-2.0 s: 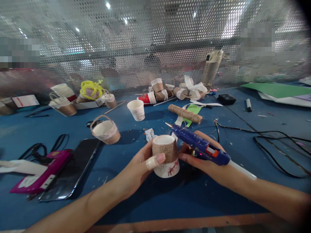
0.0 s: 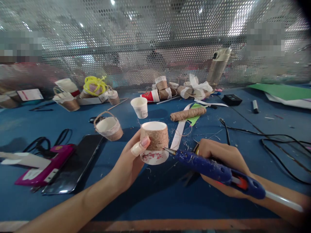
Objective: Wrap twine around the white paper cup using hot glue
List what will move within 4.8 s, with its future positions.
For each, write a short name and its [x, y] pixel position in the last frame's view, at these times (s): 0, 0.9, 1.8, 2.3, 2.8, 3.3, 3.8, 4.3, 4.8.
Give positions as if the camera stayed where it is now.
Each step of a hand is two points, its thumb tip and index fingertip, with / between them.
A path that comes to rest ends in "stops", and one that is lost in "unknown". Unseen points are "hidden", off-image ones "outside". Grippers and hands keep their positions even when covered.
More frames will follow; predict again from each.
twine-wrapped white paper cup: [155, 142] [154, 140] [155, 139] [154, 141] [153, 141] [162, 147] [167, 151] [169, 151] [172, 153]
blue hot glue gun: [217, 172] [214, 177] [215, 172] [216, 173] [214, 169] [231, 158] [218, 156] [217, 145] [213, 144]
left hand: [149, 136]/[159, 128] [153, 139]/[155, 128] [149, 134]/[156, 124] [149, 134]/[156, 127] [144, 132]/[152, 125] [156, 138]/[164, 136] [163, 141]/[169, 136] [163, 142]/[168, 135] [164, 144]/[171, 135]
right hand: [200, 164]/[211, 170] [202, 169]/[215, 170] [204, 170]/[214, 168] [206, 172]/[216, 168] [202, 166]/[215, 167] [196, 158]/[211, 156] [189, 160]/[197, 154] [188, 155]/[193, 153] [188, 155]/[194, 152]

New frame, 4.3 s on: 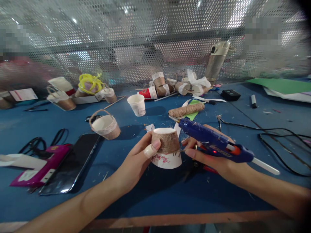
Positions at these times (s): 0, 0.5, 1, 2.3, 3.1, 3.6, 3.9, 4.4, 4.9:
twine-wrapped white paper cup: [166, 148] [169, 150] [169, 149] [152, 138] stops
blue hot glue gun: [214, 141] [210, 140] [207, 141] [210, 158] [211, 160] [213, 171] [212, 164] stops
left hand: [160, 139]/[165, 132] [161, 141]/[168, 132] [160, 146]/[167, 132] [146, 129]/[156, 125] [146, 131]/[151, 122] [151, 136]/[154, 128] [146, 133]/[152, 124] [144, 133]/[153, 124] [142, 130]/[152, 124]
right hand: [185, 151]/[191, 149] [185, 151]/[191, 148] [184, 155]/[192, 148] [186, 165]/[199, 161] [192, 155]/[202, 158] [197, 166]/[208, 166] [200, 162]/[210, 162] stops

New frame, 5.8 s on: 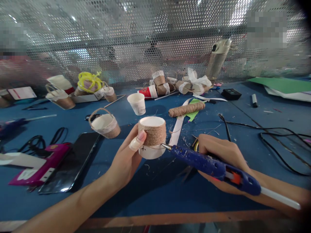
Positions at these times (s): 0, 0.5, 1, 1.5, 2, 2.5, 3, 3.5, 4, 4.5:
twine-wrapped white paper cup: [152, 137] [151, 137] [151, 136] [164, 145] [160, 140] [159, 142] [165, 146] [168, 148] [170, 149] [168, 151]
blue hot glue gun: [214, 168] [212, 165] [210, 161] [209, 133] [214, 137] [216, 135] [215, 134] [214, 135] [214, 138] [210, 143]
left hand: [142, 130]/[153, 122] [142, 127]/[152, 124] [143, 126]/[153, 122] [155, 134]/[164, 129] [156, 131]/[160, 130] [155, 133]/[160, 130] [157, 135]/[163, 130] [157, 139]/[167, 129] [159, 142]/[169, 131] [162, 145]/[173, 138]
right hand: [201, 162]/[212, 164] [200, 159]/[211, 162] [198, 159]/[209, 161] [184, 150]/[182, 126] [185, 153]/[189, 151] [186, 147]/[194, 144] [186, 146]/[193, 143] [186, 146]/[191, 142] [186, 150]/[193, 141] [185, 152]/[193, 146]

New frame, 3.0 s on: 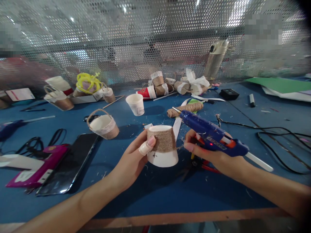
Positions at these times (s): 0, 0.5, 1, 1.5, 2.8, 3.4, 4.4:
twine-wrapped white paper cup: [162, 146] [166, 148] [168, 149] [166, 151] [151, 140] [149, 139] [149, 139]
blue hot glue gun: [212, 134] [211, 135] [211, 138] [207, 142] [220, 155] [216, 163] [213, 169]
roll of jute twine: [185, 109] [185, 109] [185, 109] [185, 109] [179, 111] [184, 112] [184, 112]
left hand: [155, 136]/[161, 131] [155, 139]/[165, 129] [157, 143]/[167, 131] [160, 145]/[171, 138] [146, 133]/[156, 127] [145, 132]/[154, 124] [144, 135]/[153, 123]
right hand: [184, 146]/[190, 143] [183, 146]/[189, 142] [184, 150]/[191, 141] [183, 152]/[191, 146] [192, 158]/[200, 159] [193, 157]/[207, 161] [198, 168]/[210, 164]

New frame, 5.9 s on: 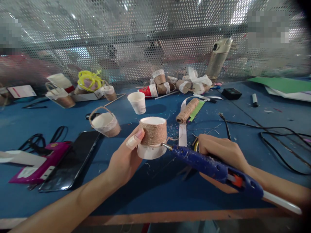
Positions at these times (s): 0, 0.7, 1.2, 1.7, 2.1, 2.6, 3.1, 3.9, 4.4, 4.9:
twine-wrapped white paper cup: [153, 137] [154, 136] [150, 137] [154, 137] [154, 137] [163, 141] [157, 139] [157, 141] [161, 143] [165, 143]
blue hot glue gun: [216, 170] [215, 171] [213, 163] [215, 171] [222, 141] [210, 129] [228, 128] [229, 125] [227, 126] [224, 127]
left hand: [143, 130]/[156, 129] [145, 127]/[155, 126] [139, 124]/[150, 122] [144, 127]/[153, 129] [146, 123]/[156, 124] [157, 129]/[165, 128] [161, 132]/[159, 127] [161, 133]/[155, 128] [159, 132]/[161, 131] [157, 132]/[164, 131]
right hand: [203, 172]/[215, 163] [207, 172]/[215, 164] [203, 167]/[214, 161] [206, 174]/[216, 164] [196, 142]/[203, 144] [185, 145]/[186, 134] [192, 144]/[197, 146] [195, 137]/[198, 139] [194, 138]/[196, 140] [190, 138]/[195, 143]

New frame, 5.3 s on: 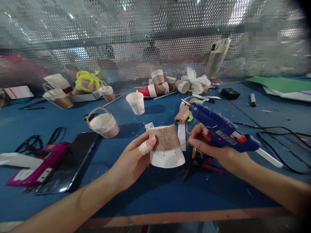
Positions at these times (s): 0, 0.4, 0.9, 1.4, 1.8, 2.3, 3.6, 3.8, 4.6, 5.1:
twine-wrapped white paper cup: [166, 146] [169, 149] [171, 150] [172, 149] [168, 152] [164, 146] [154, 142] [154, 144] [150, 144] [152, 143]
blue hot glue gun: [221, 128] [219, 131] [217, 133] [214, 134] [213, 144] [214, 146] [238, 137] [234, 134] [219, 161] [214, 168]
left hand: [156, 136]/[165, 133] [157, 138]/[167, 134] [159, 143]/[168, 135] [159, 139]/[168, 128] [167, 147]/[171, 135] [160, 137]/[169, 130] [147, 128]/[161, 128] [148, 130]/[159, 125] [146, 130]/[158, 129] [157, 137]/[156, 125]
right hand: [188, 140]/[194, 144] [188, 144]/[195, 141] [185, 146]/[192, 142] [185, 145]/[191, 142] [185, 152]/[190, 144] [187, 153]/[190, 145] [206, 134]/[214, 142] [204, 132]/[213, 136] [198, 161]/[210, 161] [198, 159]/[209, 163]

